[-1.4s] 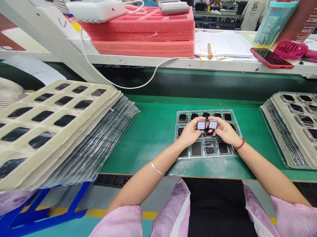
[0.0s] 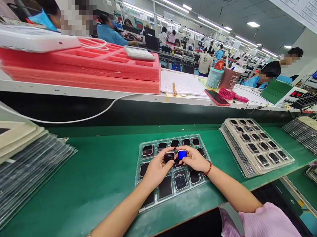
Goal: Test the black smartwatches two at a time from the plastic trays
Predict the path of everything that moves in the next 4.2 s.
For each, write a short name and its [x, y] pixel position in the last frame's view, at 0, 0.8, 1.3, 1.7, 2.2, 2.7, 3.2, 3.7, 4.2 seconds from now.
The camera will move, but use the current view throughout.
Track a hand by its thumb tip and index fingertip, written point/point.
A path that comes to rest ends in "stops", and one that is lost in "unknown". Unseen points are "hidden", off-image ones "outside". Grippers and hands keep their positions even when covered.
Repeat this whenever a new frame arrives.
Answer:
black smartwatch: [169, 157] [174, 149] [172, 153] stops
black smartwatch: [182, 155] [186, 149] [185, 152] [186, 152] [184, 154] [186, 155] [188, 152] [187, 152] [203, 136]
left hand: [174, 160]/[174, 148] [171, 160]/[176, 143] [173, 158]/[177, 145] [171, 160]/[175, 144] [174, 154]/[175, 146] [174, 151]/[174, 153] [171, 149]/[174, 147] [173, 152]/[174, 145] [174, 155]/[175, 147]
right hand: [182, 161]/[175, 150] [186, 157]/[181, 144] [183, 156]/[180, 146] [184, 156]/[180, 146] [184, 158]/[178, 149] [183, 154]/[180, 154] [185, 155]/[183, 150] [184, 158]/[182, 148] [202, 138]/[206, 125]

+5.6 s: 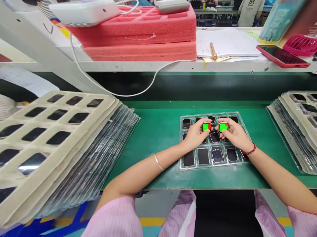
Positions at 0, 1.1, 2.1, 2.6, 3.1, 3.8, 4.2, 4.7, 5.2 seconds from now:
black smartwatch: [207, 127] [206, 129] [207, 127] [206, 124] [201, 115] [207, 128] stops
black smartwatch: [223, 127] [226, 128] [223, 127] [226, 124] [235, 119] [224, 129] stops
left hand: [210, 131]/[212, 122] [207, 134]/[211, 125] [207, 134]/[212, 121] [212, 132]/[209, 118] [194, 107]/[211, 120] [213, 132]/[212, 123] [212, 132]/[213, 125] [210, 135]/[214, 125] [208, 138]/[214, 125]
right hand: [221, 132]/[218, 121] [226, 127]/[220, 121] [223, 134]/[217, 120] [223, 132]/[222, 116] [241, 113]/[224, 122] [219, 135]/[217, 123] [220, 135]/[218, 125] [221, 135]/[218, 123] [222, 135]/[218, 125]

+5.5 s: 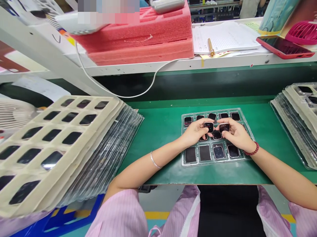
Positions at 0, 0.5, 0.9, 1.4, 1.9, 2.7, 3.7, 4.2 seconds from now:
black smartwatch: [209, 127] [209, 127] [209, 127] [209, 128] [209, 127] [208, 205] [207, 127] [208, 126]
black smartwatch: [224, 128] [225, 127] [225, 128] [225, 128] [227, 128] [226, 124] [265, 152] [225, 123]
left hand: [211, 131]/[214, 122] [212, 132]/[215, 122] [211, 134]/[215, 122] [210, 134]/[215, 122] [210, 134]/[215, 122] outside/[240, 191] [216, 130]/[212, 123] [212, 131]/[215, 120]
right hand: [222, 133]/[217, 123] [221, 132]/[218, 123] [222, 133]/[217, 124] [223, 130]/[218, 123] [223, 132]/[219, 125] [231, 119]/[221, 115] [299, 147]/[250, 131] [224, 128]/[221, 116]

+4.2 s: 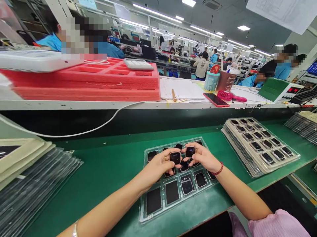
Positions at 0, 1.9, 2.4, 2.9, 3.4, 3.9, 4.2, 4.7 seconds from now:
black smartwatch: [175, 158] hidden [138, 202] [174, 159] [173, 159] [174, 157] [178, 155] [177, 158]
black smartwatch: [190, 151] hidden [216, 155] [188, 157] [188, 158] [188, 156] [189, 153] [188, 157]

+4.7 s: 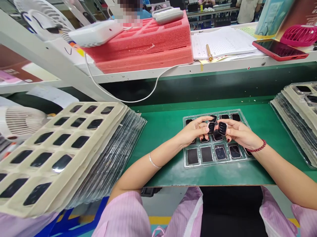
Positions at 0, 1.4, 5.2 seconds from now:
black smartwatch: [211, 128] [208, 129] [194, 160]
black smartwatch: [222, 128] [221, 129] [208, 154]
right hand: [224, 131]/[218, 122] [221, 136]/[215, 125] [259, 176]/[252, 174]

